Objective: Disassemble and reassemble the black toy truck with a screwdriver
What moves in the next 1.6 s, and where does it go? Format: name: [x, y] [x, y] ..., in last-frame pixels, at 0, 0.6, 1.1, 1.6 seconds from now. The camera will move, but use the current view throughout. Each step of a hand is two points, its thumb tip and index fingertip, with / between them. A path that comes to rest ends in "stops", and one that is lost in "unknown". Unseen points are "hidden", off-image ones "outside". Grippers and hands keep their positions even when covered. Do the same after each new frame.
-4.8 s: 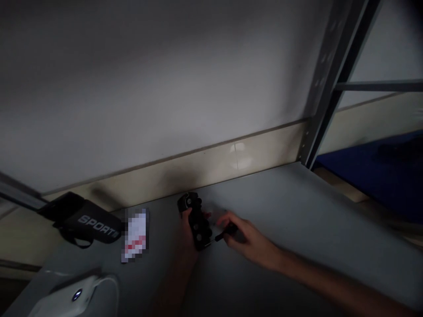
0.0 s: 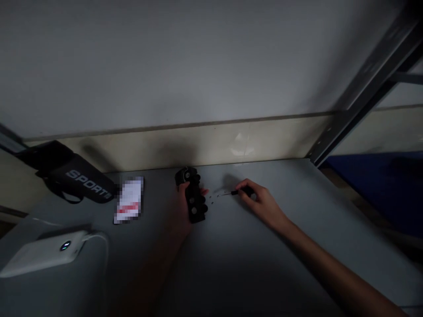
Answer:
small black screwdriver: [239, 192] [239, 201] [238, 203] hidden
right hand: [240, 192]/[236, 192] [244, 206]/[239, 204] [240, 202]/[240, 202] [220, 190]/[219, 185]

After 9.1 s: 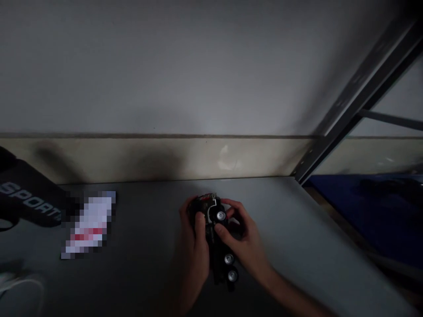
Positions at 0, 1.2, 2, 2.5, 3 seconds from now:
black toy truck: [217, 236] [224, 237] [197, 212] [197, 206] hidden
left hand: [196, 211]/[194, 201] [204, 205]/[207, 197] [182, 183]/[177, 179] [185, 189]/[189, 183] unknown
right hand: [215, 226]/[220, 205] [219, 222]/[219, 194] [205, 231]/[202, 235] [208, 225]/[205, 233] [231, 215]/[228, 211]

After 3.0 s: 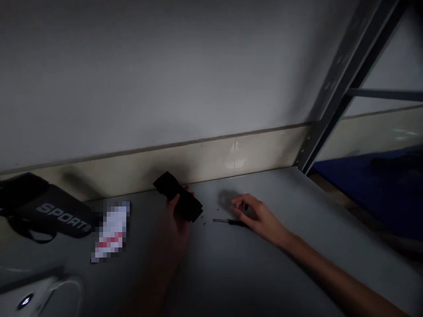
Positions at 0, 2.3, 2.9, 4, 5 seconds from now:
black toy truck: hidden [194, 204] [188, 202] [184, 200] [185, 201]
small black screwdriver: [233, 222] [224, 234] [219, 238] [218, 239] [203, 235]
right hand: [232, 210]/[229, 207] [230, 234]/[232, 235] [233, 234]/[226, 232] [226, 242]/[218, 239] [212, 228]/[209, 223]

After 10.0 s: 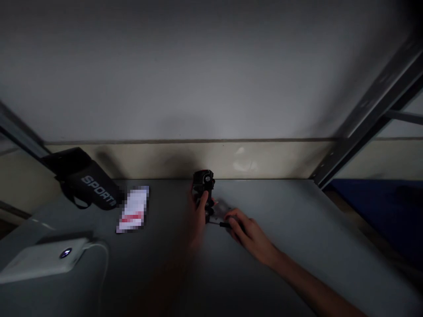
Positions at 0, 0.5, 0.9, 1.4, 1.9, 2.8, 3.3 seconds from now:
small black screwdriver: [226, 225] [226, 223] [227, 223] [226, 225] [227, 225] [249, 200] [243, 206]
right hand: [228, 218]/[226, 224] [228, 225]/[227, 220] [228, 223]/[226, 220] [228, 220]/[224, 225] [228, 218]/[225, 222] [251, 191]/[249, 202] [240, 204]/[238, 208]

